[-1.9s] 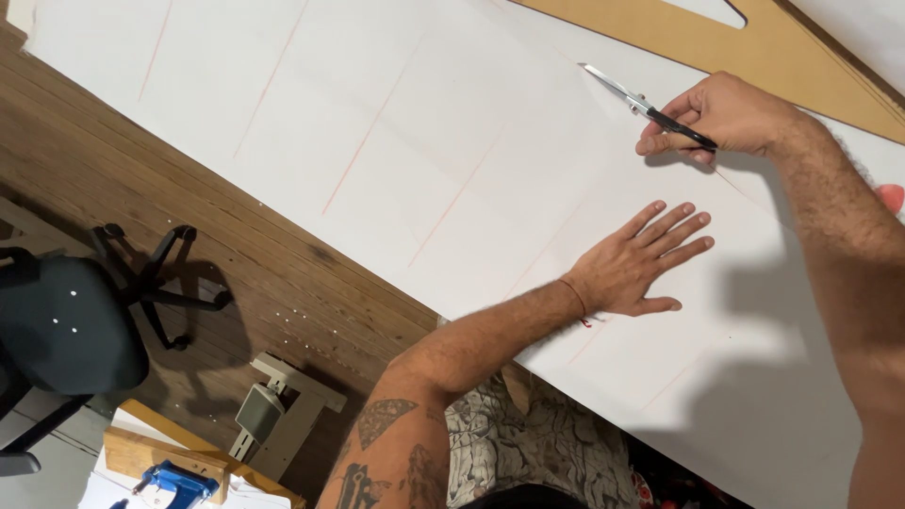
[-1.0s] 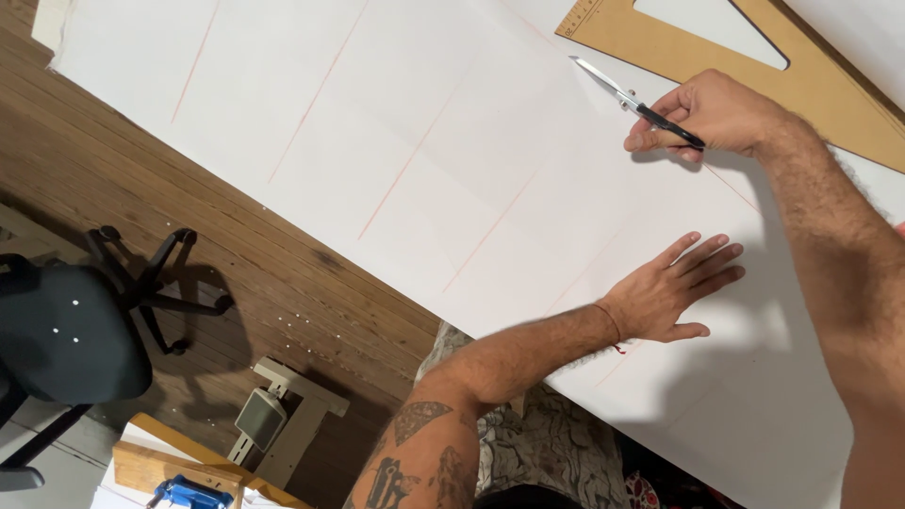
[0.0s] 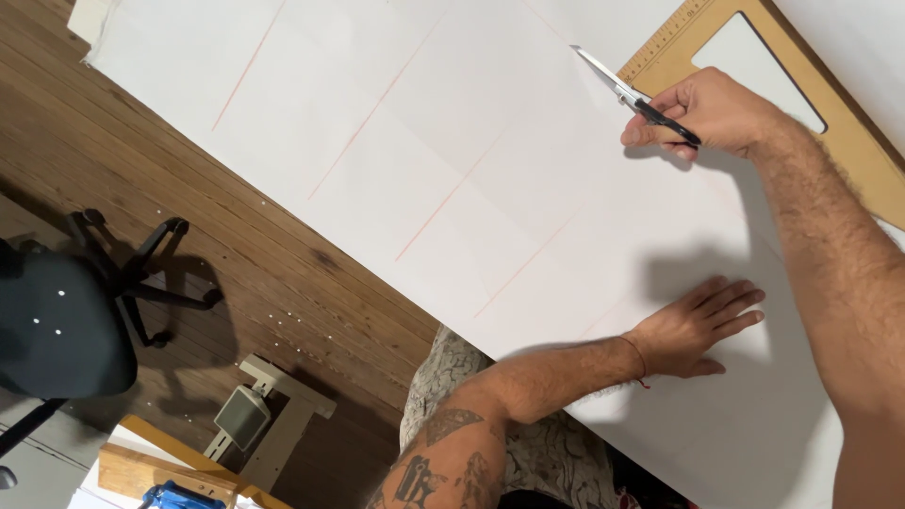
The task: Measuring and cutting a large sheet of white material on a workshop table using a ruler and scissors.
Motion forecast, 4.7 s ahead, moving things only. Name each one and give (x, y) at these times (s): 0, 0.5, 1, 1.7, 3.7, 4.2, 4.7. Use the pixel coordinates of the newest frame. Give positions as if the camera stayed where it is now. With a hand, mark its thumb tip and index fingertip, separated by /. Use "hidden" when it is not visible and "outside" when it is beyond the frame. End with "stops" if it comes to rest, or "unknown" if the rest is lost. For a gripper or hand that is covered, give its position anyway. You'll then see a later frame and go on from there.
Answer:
black-handled scissors: (635, 99) (608, 73) (572, 36) outside outside outside (578, 7)
right hand: (633, 138)/(630, 144) (602, 110)/(601, 116) (561, 76)/(570, 87) (519, 32)/(535, 42) outside outside (494, 73)/(536, 59)

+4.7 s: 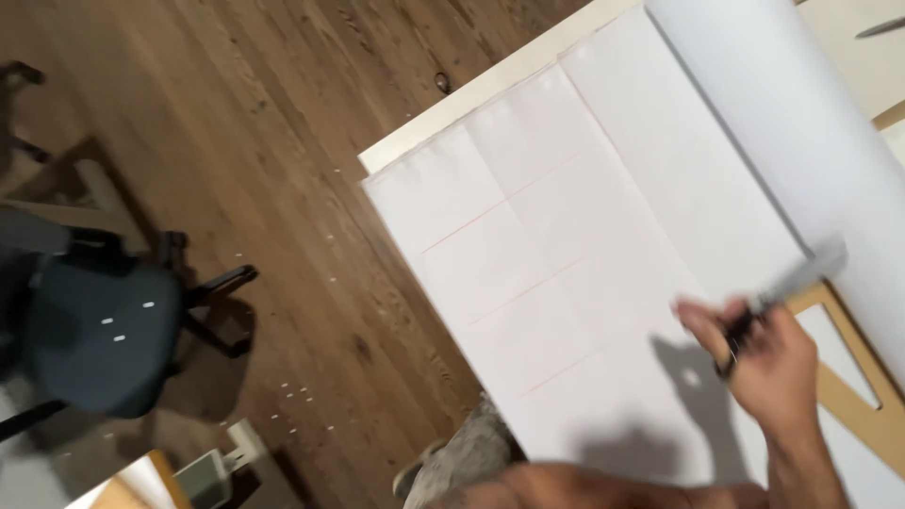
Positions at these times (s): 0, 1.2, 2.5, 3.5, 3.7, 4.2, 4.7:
black-handled scissors: (764, 304) (304, 291) (326, 195) (328, 186) stops
large white sheet with red lines: (587, 297) (587, 297) (420, 258) (413, 238) (412, 236) (408, 227) (389, 201)
left hand: outside (360, 184)/(363, 187) (354, 179)/(361, 181) (356, 179)/(361, 183) (356, 181)/(362, 186) (354, 189)/(354, 190) (353, 174)/(358, 189)
right hand: (689, 313)/(722, 317) (282, 283)/(259, 319) (297, 185)/(293, 203) (300, 175)/(284, 196) (296, 178)/(280, 201) (309, 187)/(296, 204) (310, 183)/(292, 201)

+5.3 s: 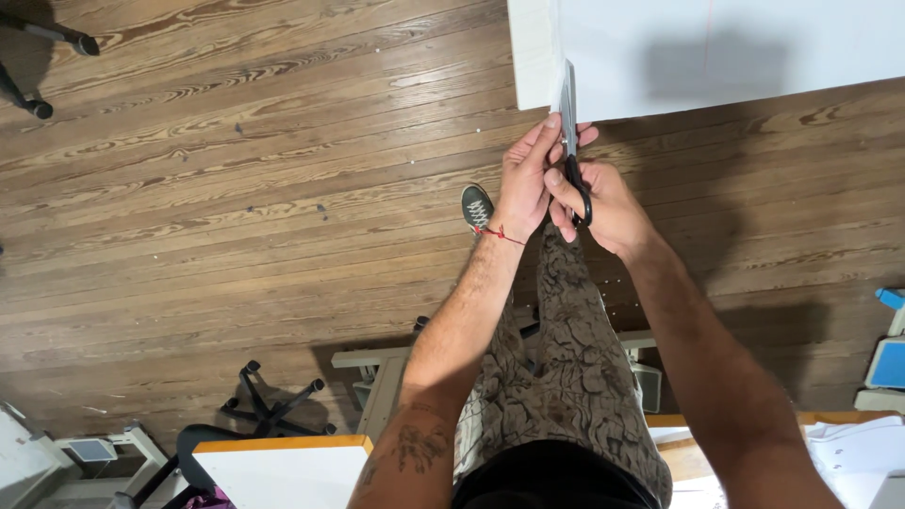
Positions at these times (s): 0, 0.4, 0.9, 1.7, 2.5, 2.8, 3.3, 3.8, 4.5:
black-handled scissors: (571, 148) (575, 146) (574, 135) (583, 105) (572, 74) (569, 60) (568, 39) (567, 9) outside
large white sheet with red lines: (733, 49) outside stops
thin white strip: (557, 102) (560, 103) (562, 104) (566, 85) (558, 44) (555, 35) (554, 19) (550, 9) (555, 111)
left hand: (558, 121)/(573, 116) (559, 124)/(571, 118) (563, 125)/(577, 121) (564, 128)/(579, 127) (562, 131)/(569, 147) (559, 133)/(572, 130) (559, 134)/(573, 126) (558, 137)/(573, 129) (558, 142)/(574, 135)
right hand: (547, 172)/(554, 203) (548, 172)/(558, 201) (549, 159)/(558, 190) (552, 125)/(559, 164) (536, 92)/(552, 142) (532, 77)/(552, 127) (525, 52)/(546, 101) (522, 21)/(547, 76) outside/(548, 52)

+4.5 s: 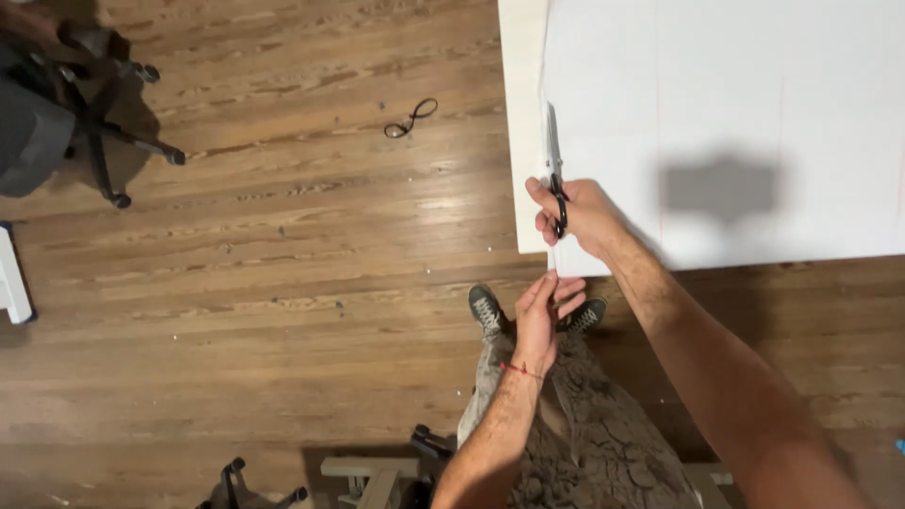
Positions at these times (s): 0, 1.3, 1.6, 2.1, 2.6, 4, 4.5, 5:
black-handled scissors: (554, 173) (545, 119) (546, 110) (546, 96) (545, 89) (540, 78) (541, 62) (606, 134)
thin white strip: (550, 252) (554, 241) (553, 238) (553, 224) (547, 216) (536, 170) (535, 165) (536, 147)
left hand: (553, 276)/(566, 271) (553, 286)/(566, 286) (552, 287)/(566, 288) (553, 289)/(567, 291) (546, 286)/(563, 287) (529, 68)/(524, 16) (529, 68)/(526, 17) (532, 59)/(529, 55)
right hand: (525, 179)/(542, 215) (513, 128)/(532, 164) (514, 116)/(532, 154) (512, 103)/(534, 142) (512, 93)/(532, 136) (514, 91)/(527, 128) (513, 75)/(523, 110) (571, 165)/(588, 202)

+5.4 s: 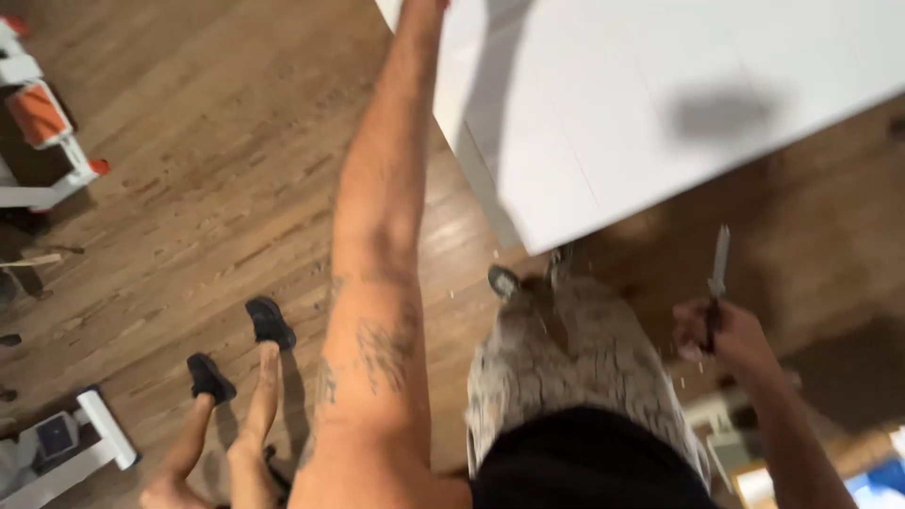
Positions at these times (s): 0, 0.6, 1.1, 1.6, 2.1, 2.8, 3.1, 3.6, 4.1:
black-handled scissors: (715, 290) (683, 107) (703, 103) (625, 246) (617, 234) (615, 234) (614, 229) (610, 224) (603, 211)
large white sheet with red lines: (651, 85) (670, 107) (662, 109) stops
left hand: (502, 25)/(494, 36) (559, 149)/(534, 109) (554, 144)/(520, 118) (556, 158)/(519, 139) (557, 157)/(522, 143) (548, 163)/(510, 153) stops
right hand: (676, 313)/(679, 324) (654, 136)/(699, 95) (666, 128)/(690, 113) (615, 265)/(632, 279) (601, 257)/(621, 268) (599, 258)/(624, 262) (598, 255)/(625, 260) (595, 248)/(624, 251) (586, 235)/(616, 242)

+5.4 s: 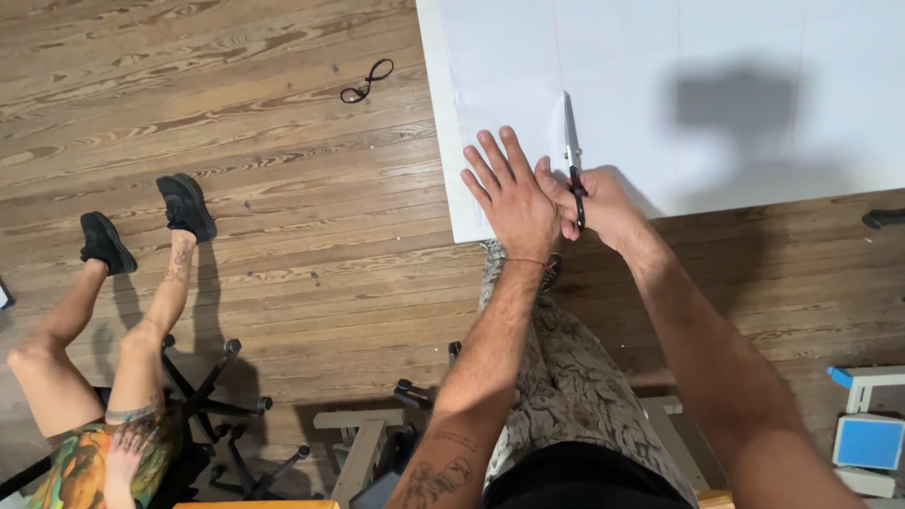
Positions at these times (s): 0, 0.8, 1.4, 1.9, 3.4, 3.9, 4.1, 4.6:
black-handled scissors: (574, 161) (569, 93) (564, 31) (563, 9) (568, 91) (562, 61) (561, 53) (555, 22)
white rectangular panel: hidden hidden hidden (502, 67) (504, 98) (504, 95) (504, 98) (504, 105)
left hand: (547, 158)/(505, 130) (548, 154)/(507, 126) (550, 155)/(507, 126) (548, 156)/(506, 128) (548, 187)/(507, 159) (549, 189)/(506, 161) unknown
right hand: (538, 180)/(559, 202) (531, 110)/(558, 139) (528, 50)/(558, 84) (525, 26)/(558, 65) (533, 111)/(559, 139) (528, 80)/(553, 114) (526, 70)/(551, 105) (519, 47)/(562, 72)

